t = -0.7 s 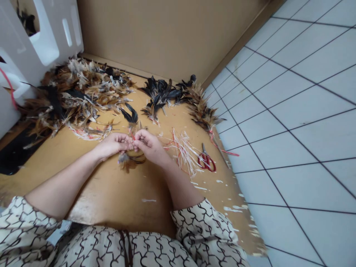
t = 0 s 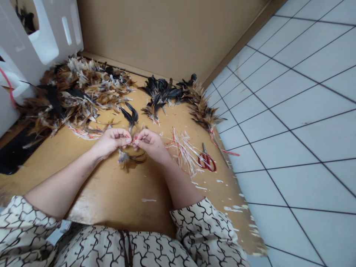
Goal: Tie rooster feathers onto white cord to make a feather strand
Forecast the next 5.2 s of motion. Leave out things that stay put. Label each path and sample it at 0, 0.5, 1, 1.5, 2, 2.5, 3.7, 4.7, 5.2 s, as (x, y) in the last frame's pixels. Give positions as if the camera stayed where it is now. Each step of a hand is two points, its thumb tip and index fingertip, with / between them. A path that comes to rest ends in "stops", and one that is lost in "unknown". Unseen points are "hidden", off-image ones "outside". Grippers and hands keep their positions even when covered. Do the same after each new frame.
brown feather bundle with red tie: (133, 133) (133, 135) (134, 134) (133, 137) (134, 134) (132, 132) (136, 132) (159, 129) (164, 127)
left hand: (136, 142)/(130, 141) (135, 141)/(130, 139) (131, 146)/(132, 140) (135, 143)/(132, 141) (134, 142)/(132, 140) (128, 135)/(127, 134) (131, 139)/(128, 140) (129, 138)/(125, 132) (120, 149)/(127, 147)
right hand: (131, 142)/(137, 141) (131, 145)/(138, 143) (132, 143)/(134, 145) (135, 141)/(134, 146) (135, 141)/(135, 145) (133, 143)/(134, 147) (132, 135)/(136, 139) (155, 123)/(161, 125) (159, 124)/(164, 125)

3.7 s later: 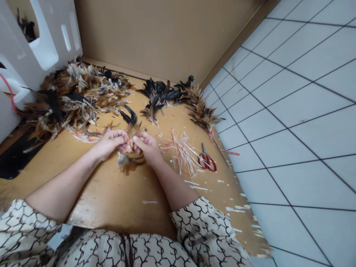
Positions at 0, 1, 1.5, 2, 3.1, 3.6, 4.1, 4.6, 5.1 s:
brown feather bundle with red tie: (133, 133) (156, 130) (161, 128) (155, 127) stops
brown feather bundle with grey-white base: (128, 161) (128, 161) (128, 161) (132, 157) (132, 134) stops
left hand: (130, 141)/(127, 141) (128, 140)/(124, 134) (119, 151)/(127, 149) (119, 151)/(121, 154) (131, 146)/(128, 141) (134, 148)/(132, 146) (133, 150)/(132, 146) (133, 149)/(129, 146) (132, 149)/(128, 148)
right hand: (131, 136)/(135, 140) (154, 124)/(159, 126) (158, 126)/(163, 126) (157, 125)/(163, 122) (130, 143)/(134, 141) (131, 142)/(136, 143) (129, 143)/(132, 141) (130, 143)/(134, 140) (127, 143)/(133, 141)

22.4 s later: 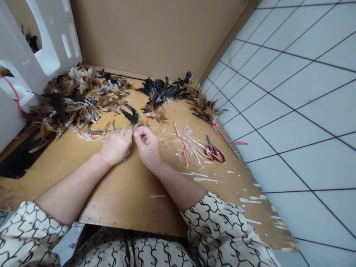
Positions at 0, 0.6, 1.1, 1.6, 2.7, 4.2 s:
short white cord piece: hidden (138, 136) (135, 140) (133, 140) (132, 142) (131, 143)
left hand: (127, 135)/(129, 138) (134, 136)/(136, 139) (132, 137)/(132, 140) (130, 136)/(131, 137) (133, 138)/(130, 141) (134, 140)/(130, 140)
right hand: (134, 132)/(136, 138) (138, 127)/(142, 132) (134, 130)/(138, 136) (132, 136)/(134, 136) (129, 138)/(134, 139) (133, 142)/(135, 140)

